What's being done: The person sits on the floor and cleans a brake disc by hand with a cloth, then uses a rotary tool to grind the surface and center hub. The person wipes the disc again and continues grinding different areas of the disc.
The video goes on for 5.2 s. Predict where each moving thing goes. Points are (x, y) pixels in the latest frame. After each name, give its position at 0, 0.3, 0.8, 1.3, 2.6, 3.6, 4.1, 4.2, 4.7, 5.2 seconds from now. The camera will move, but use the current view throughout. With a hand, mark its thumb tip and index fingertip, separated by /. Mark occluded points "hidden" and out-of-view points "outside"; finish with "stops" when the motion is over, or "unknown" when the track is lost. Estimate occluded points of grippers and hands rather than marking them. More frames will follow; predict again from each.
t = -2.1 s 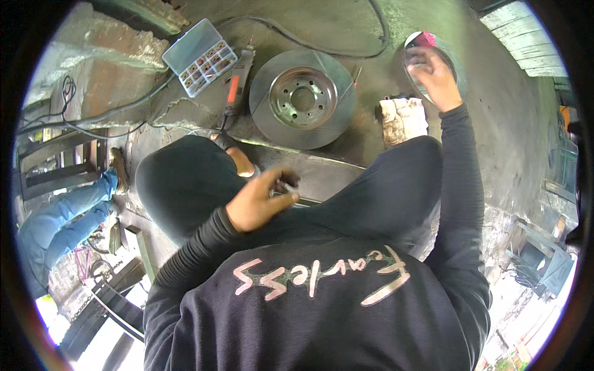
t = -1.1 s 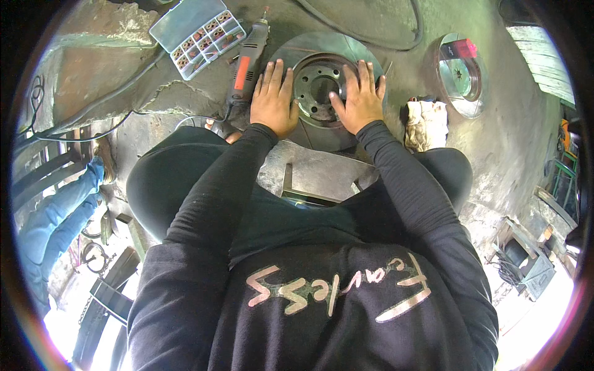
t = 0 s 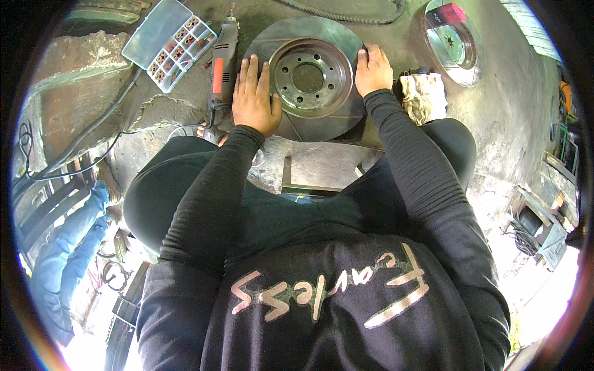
round green sanding disc: (451, 41) (451, 41) (451, 41) (451, 41) (441, 43) (495, 59) (300, 73) (301, 77) (295, 75) (297, 76)
left hand: (273, 94)/(265, 61) (271, 94)/(265, 62) (272, 94)/(265, 62) (273, 95)/(267, 62) (260, 101)/(256, 68) (274, 95)/(263, 61) (278, 91)/(241, 70) (279, 92)/(238, 72) (277, 92)/(237, 69) (270, 86)/(238, 68)
right hand: (360, 50)/(364, 44) (359, 51)/(364, 44) (359, 50)/(364, 44) (361, 52)/(366, 45) (437, 40)/(447, 30) (509, 64)/(515, 61) (305, 57)/(303, 44) (308, 61)/(305, 47) (291, 80)/(288, 52) (297, 104)/(273, 74)

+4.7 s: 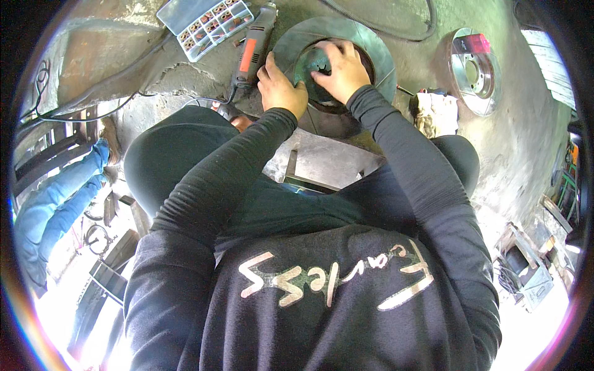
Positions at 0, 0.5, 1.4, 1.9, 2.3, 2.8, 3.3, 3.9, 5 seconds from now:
left hand: (300, 84)/(266, 54) (294, 76)/(267, 53) (287, 68)/(273, 46) stops
right hand: (315, 75)/(318, 47) (316, 98)/(300, 65) (317, 96)/(304, 63) (313, 99)/(303, 66) (314, 97)/(305, 62) (317, 103)/(303, 69) stops

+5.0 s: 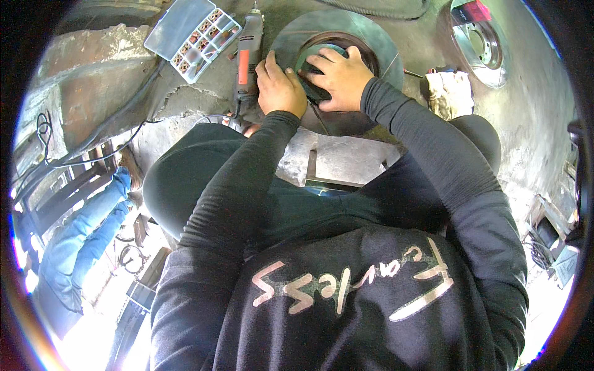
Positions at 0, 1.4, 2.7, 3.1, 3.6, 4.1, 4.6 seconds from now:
right hand: (323, 99)/(307, 72) (324, 101)/(309, 74) (321, 98)/(313, 76) (321, 96)/(309, 74) (320, 97)/(306, 73) (317, 89)/(308, 64) (316, 83)/(312, 57)

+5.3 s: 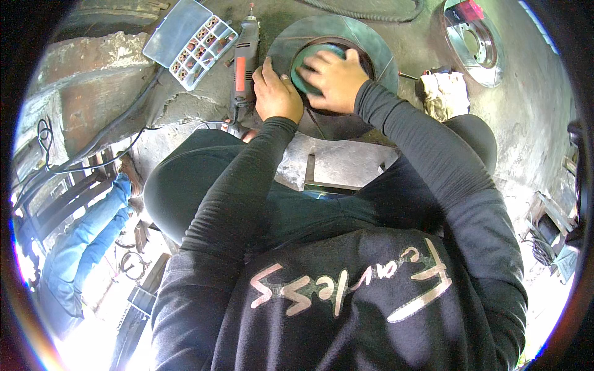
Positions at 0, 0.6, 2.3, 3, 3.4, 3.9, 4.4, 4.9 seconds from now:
round green sanding disc: (318, 70) (319, 70) (323, 69) (322, 71) (321, 73) (398, 67) (498, 45) (479, 59)
right hand: (313, 96)/(303, 71) (315, 96)/(305, 70) (318, 103)/(309, 80) (315, 94)/(305, 70) (317, 96)/(307, 71) (402, 88)/(386, 56) (491, 45)/(499, 37) (469, 48)/(486, 44)

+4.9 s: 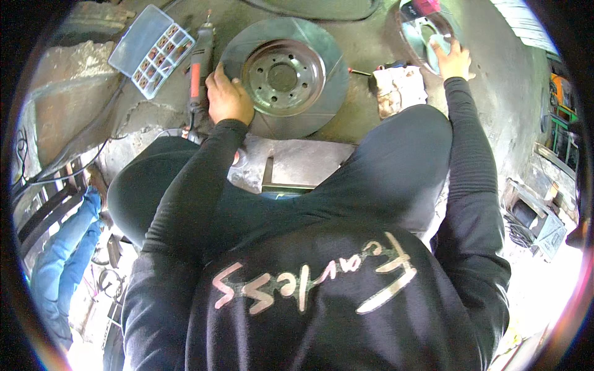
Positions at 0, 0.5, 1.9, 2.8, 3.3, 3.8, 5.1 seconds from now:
stained white cloth: (400, 90) (392, 98) (278, 68) (280, 68) (279, 83) (262, 66) (411, 98)
right hand: (427, 42)/(446, 38) (391, 94)/(395, 63) (270, 83)/(262, 61) (286, 68)/(285, 48) (299, 106)/(286, 106) (279, 74)/(261, 67) (419, 80)/(421, 66)

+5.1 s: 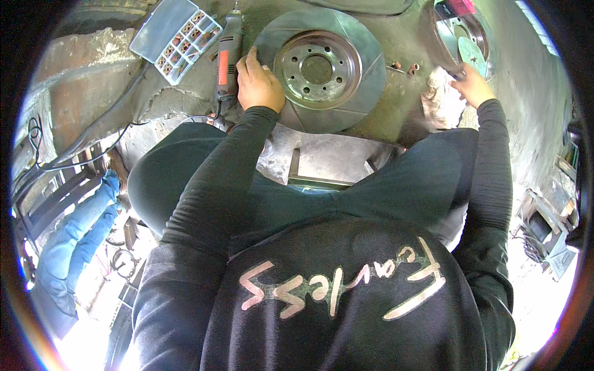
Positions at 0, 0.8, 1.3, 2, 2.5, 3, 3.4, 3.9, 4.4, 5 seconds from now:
slotted metal brake disc: (316, 69) (321, 69) (400, 211) (356, 239) (350, 208) (361, 190) (364, 188) (358, 200) stops
stained white cloth: (443, 99) (455, 98) stops
gray and orange rotary tool: (227, 63) (227, 63) (227, 63) (227, 63) (227, 63) (234, 39) (229, 43) (117, 195) (520, 227) (431, 224)
left hand: (265, 68)/(251, 48) (260, 53)/(241, 48) (213, 170)/(164, 120) (256, 200)/(227, 180) (235, 168)/(210, 157) (249, 60)/(217, 45) (238, 68)/(216, 52) (199, 239)/(104, 176) (255, 252)/(237, 186) (262, 134)/(255, 109)
right hand: (450, 81)/(453, 67) (373, 59)/(372, 56) (489, 145)/(495, 115) (446, 190)/(465, 162) (457, 173)/(470, 141) (423, 154)/(441, 120) (421, 145)/(439, 115) (493, 229)/(445, 110) (555, 260)/(540, 204) (419, 251)/(435, 231)

